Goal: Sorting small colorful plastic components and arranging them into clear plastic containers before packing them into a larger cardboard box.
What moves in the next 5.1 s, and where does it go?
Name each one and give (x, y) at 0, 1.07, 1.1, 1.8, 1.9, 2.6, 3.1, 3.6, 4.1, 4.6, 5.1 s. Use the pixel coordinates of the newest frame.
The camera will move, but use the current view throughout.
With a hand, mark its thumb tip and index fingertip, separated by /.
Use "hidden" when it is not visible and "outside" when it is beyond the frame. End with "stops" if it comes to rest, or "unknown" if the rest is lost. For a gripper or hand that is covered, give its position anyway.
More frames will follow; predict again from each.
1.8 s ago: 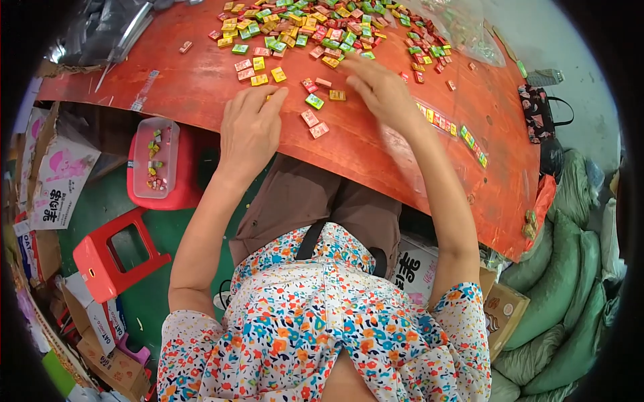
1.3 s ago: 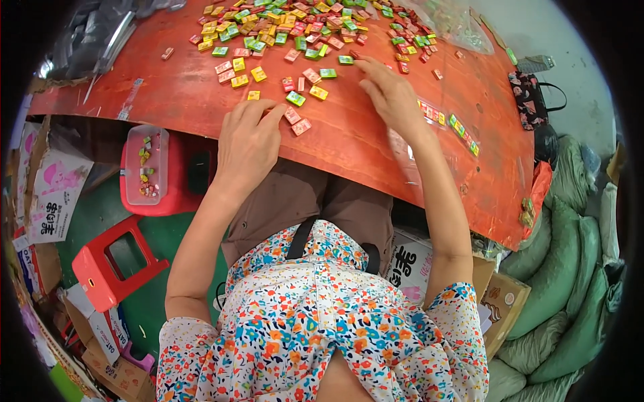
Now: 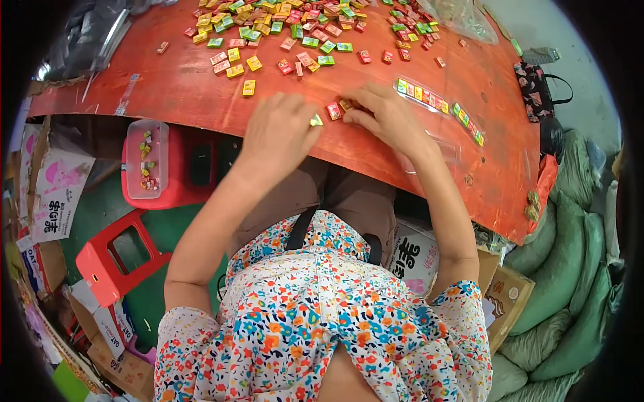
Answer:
clear plastic candy tray: (443, 148) (443, 148) (443, 148) (443, 148) (443, 148) (443, 148) (443, 148) (443, 148) (443, 148) (440, 146) (432, 140)
green wrapped candy: (316, 121) (318, 114) (320, 115) (323, 114) (323, 114) (323, 114) (323, 114) (327, 119) (423, 138) (411, 135) (411, 135)
yellow wrapped candy: (346, 105) (345, 110) (345, 110) (345, 110) (345, 110) (345, 110) (345, 110) (346, 117) (437, 142) (434, 142) (431, 141)
red wrapped candy: (334, 111) (333, 111) (333, 111) (333, 111) (333, 111) (333, 111) (333, 111) (335, 118) (430, 140) (427, 140) (425, 139)
pink wrapped candy: hidden hidden hidden (305, 111) (310, 116) (311, 114) (311, 114) (314, 120) (418, 136) hidden hidden
pink wrapped candy: hidden (360, 104) (359, 105) (354, 111) (355, 110) (355, 110) (355, 110) (349, 117) hidden hidden hidden
left hand: (314, 121)/(308, 110) (313, 126)/(309, 102) (317, 128)/(313, 103) (304, 116)/(299, 105) (308, 120)/(302, 113) (264, 115)/(264, 92) (290, 124)/(288, 109) (312, 130)/(313, 110) (414, 143)/(416, 128) (402, 170)/(414, 135) (399, 147)/(404, 128)
right hand: (348, 110)/(344, 92) (361, 109)/(355, 87) (359, 112)/(354, 90) (361, 110)/(357, 87) (362, 118)/(357, 93) (365, 66)/(358, 48) (368, 116)/(361, 94) (351, 124)/(351, 105) (438, 148)/(438, 131) (435, 156)/(441, 131) (422, 163)/(430, 131)

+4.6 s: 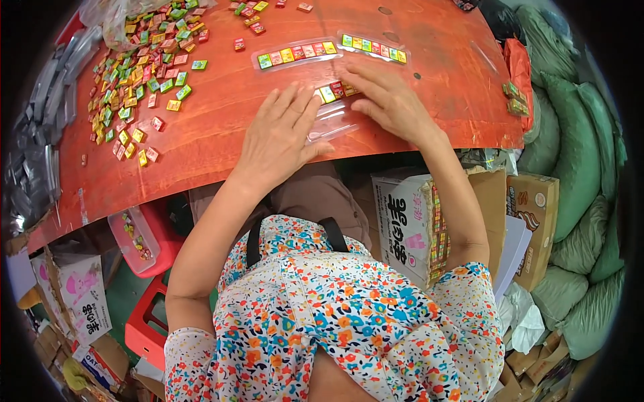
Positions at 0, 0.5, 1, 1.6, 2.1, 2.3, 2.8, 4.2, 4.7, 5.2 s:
clear plastic candy tray: (334, 93) (324, 93) (330, 96) (325, 96) (330, 97) (333, 96) (340, 95) (236, 98) stops
left hand: (321, 139)/(311, 98) (307, 118)/(301, 96) (290, 107)/(294, 94) (265, 117)/(268, 105) (288, 113)/(295, 102) (291, 109)/(297, 98) (293, 114)/(293, 108) (198, 146)/(160, 125) (194, 173)/(181, 154) (200, 162)/(189, 157)
right hand: (355, 103)/(345, 74) (344, 118)/(335, 80) (366, 85)/(357, 61) (369, 91)/(364, 73) (367, 92)/(364, 74) (365, 93)/(362, 74) (362, 95)/(360, 75) (187, 128)/(172, 111) (235, 126)/(220, 118) (228, 141)/(216, 129)

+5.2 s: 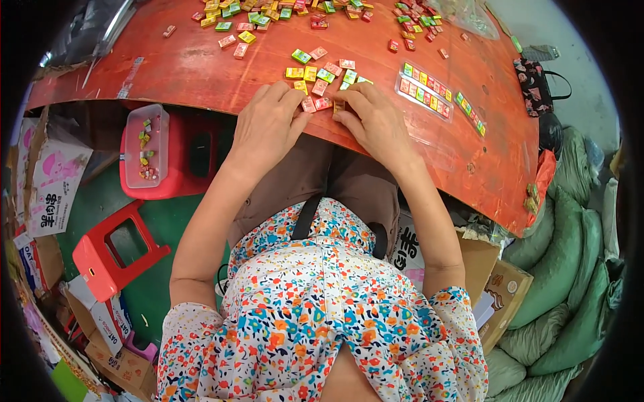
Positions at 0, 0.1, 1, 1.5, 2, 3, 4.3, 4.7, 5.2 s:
yellow wrapped candy: (339, 107) (341, 108) (335, 104) (335, 106) (335, 106) (335, 106) (392, 131) (425, 149) hidden
red wrapped candy: (323, 104) (323, 104) (322, 106) (323, 107) (323, 107) (323, 107) (386, 130) (419, 147) (416, 145)
pink wrapped candy: (308, 105) (309, 107) (312, 108) (312, 110) (312, 110) (312, 110) (379, 129) (414, 147) hidden
yellow wrapped candy: (301, 87) (301, 87) (301, 87) (293, 96) (301, 111) (301, 111) (371, 129) (407, 148) hidden
green wrapped candy: hidden hidden hidden (355, 97) (348, 106) (348, 106) (403, 134) (433, 151) hidden
left hand: (304, 113)/(298, 102) (305, 114)/(300, 102) (305, 115)/(302, 102) (292, 101)/(289, 88) (294, 85)/(296, 65) (295, 122)/(283, 101) (371, 137)/(371, 119) (404, 157)/(413, 137) (388, 199)/(412, 144)
right hand: (340, 112)/(336, 95) (339, 113)/(337, 97) (336, 111)/(333, 92) (359, 104)/(351, 87) (365, 86)/(364, 71) (349, 68)/(333, 54) (402, 141)/(403, 123) (431, 161)/(434, 142) (411, 178)/(425, 142)

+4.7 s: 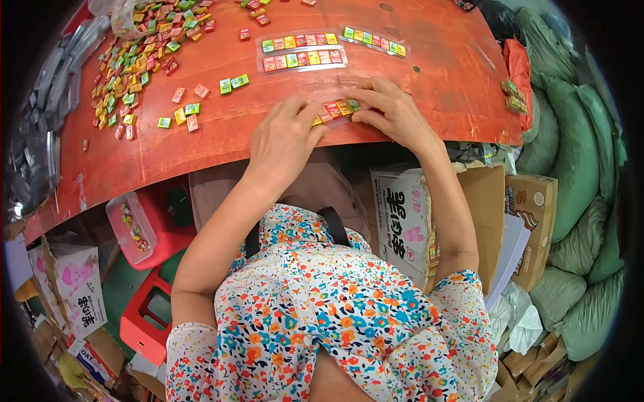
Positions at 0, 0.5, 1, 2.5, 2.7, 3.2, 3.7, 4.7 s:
clear tray filled with candies: (300, 41) (300, 41) (300, 41) (301, 50) (299, 49) (379, 40) (390, 50) (513, 120)
clear tray filled with candies: (374, 41) (374, 41) (374, 41) (374, 41) (374, 41) (376, 44) (386, 53) (505, 123)
clear plastic candy tray: (302, 60) (302, 60) (302, 60) (301, 45) (299, 45) (382, 36) (393, 46) (514, 119)
clear plastic candy tray: (334, 113) (329, 112) (318, 112) (301, 40) (299, 38) (382, 30) (390, 42) (514, 118)
left hand: (319, 129)/(315, 105) (328, 178)/(318, 112) (334, 172)/(323, 110) (269, 42)/(249, 38) (269, 42)/(249, 39) (348, 21)/(333, 19) (354, 30)/(348, 34) (435, 153)/(442, 114)
right hand: (355, 116)/(348, 94) (341, 145)/(336, 101) (338, 139)/(333, 101) (332, 36)/(346, 27) (332, 35)/(347, 27) (403, 41)/(415, 37) (407, 49)/(402, 51) (518, 123)/(513, 119)

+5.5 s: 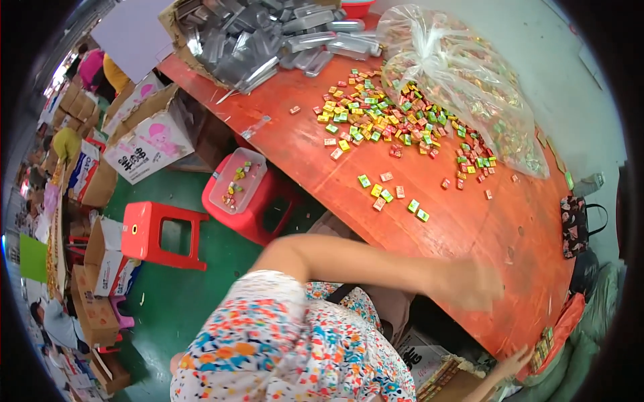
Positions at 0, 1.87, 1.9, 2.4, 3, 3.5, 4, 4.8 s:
stack of empty clear trays: hidden (461, 229) (462, 228) (474, 217) (483, 221) (480, 215) stops
empty clear plastic tray: hidden (541, 284) (541, 276) (531, 211) (533, 218) stops
left hand: (481, 302)/(491, 290) (459, 238)/(465, 225) (461, 234)/(466, 225) (475, 226)/(478, 213) (484, 234)/(486, 223) (484, 228)/(484, 217) stops
right hand: (527, 345)/(532, 344) (535, 291)/(538, 285) (536, 283)/(538, 278) (516, 218)/(519, 216) (482, 242)/(477, 244) (519, 229)/(522, 239) (490, 235)/(484, 240) (487, 236)/(482, 239)

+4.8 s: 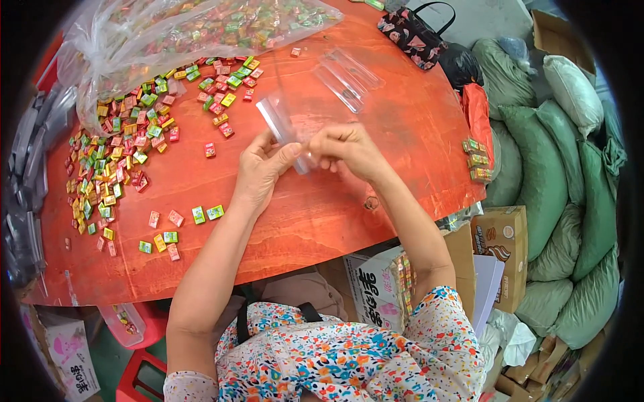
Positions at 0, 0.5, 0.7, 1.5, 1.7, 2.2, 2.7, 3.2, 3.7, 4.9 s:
stack of empty clear trays: (284, 134) (282, 133) (284, 134) (286, 132) (278, 138) (265, 192) (264, 199) (255, 200) (261, 202) (257, 224)
empty clear plastic tray: hidden hidden hidden hidden (301, 133) (299, 140) (297, 146) (296, 152) (295, 161) (295, 161)
left hand: (295, 143)/(291, 128) (294, 143)/(291, 128) (296, 146)/(294, 128) (297, 147)/(297, 128) (293, 145)/(288, 128) (277, 202)/(275, 179) (275, 211)/(275, 187) (266, 209)/(262, 188) (276, 222)/(274, 195) (267, 239)/(265, 209)
right hand: (310, 146)/(309, 153) (299, 155)/(299, 155) (304, 155)/(301, 161) (302, 163)/(298, 166) (322, 147)/(319, 151) (293, 210)/(291, 205) (286, 227)/(284, 228) (302, 183)/(311, 173) (285, 236)/(282, 237) (281, 248)/(280, 246)

